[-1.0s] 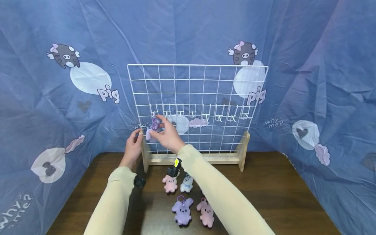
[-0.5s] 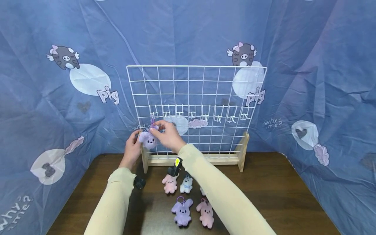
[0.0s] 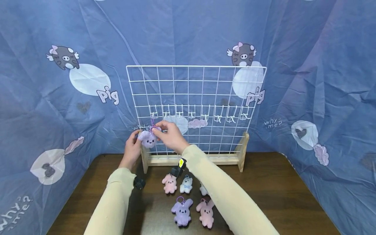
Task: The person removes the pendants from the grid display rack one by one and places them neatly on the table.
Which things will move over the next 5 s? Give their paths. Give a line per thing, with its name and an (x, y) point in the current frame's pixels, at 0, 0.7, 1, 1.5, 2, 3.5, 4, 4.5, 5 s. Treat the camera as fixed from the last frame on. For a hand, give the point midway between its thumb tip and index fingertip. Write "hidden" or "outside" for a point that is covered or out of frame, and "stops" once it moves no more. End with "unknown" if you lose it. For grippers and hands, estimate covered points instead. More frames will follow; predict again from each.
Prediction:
purple plush bunny pendant: (149, 139) (147, 142) (146, 147) (149, 158) (154, 170) (157, 210) (154, 214) stops
right hand: (152, 129) (152, 132) (151, 138) (154, 150) (159, 160) (159, 194) (161, 200) (160, 201) (166, 198)

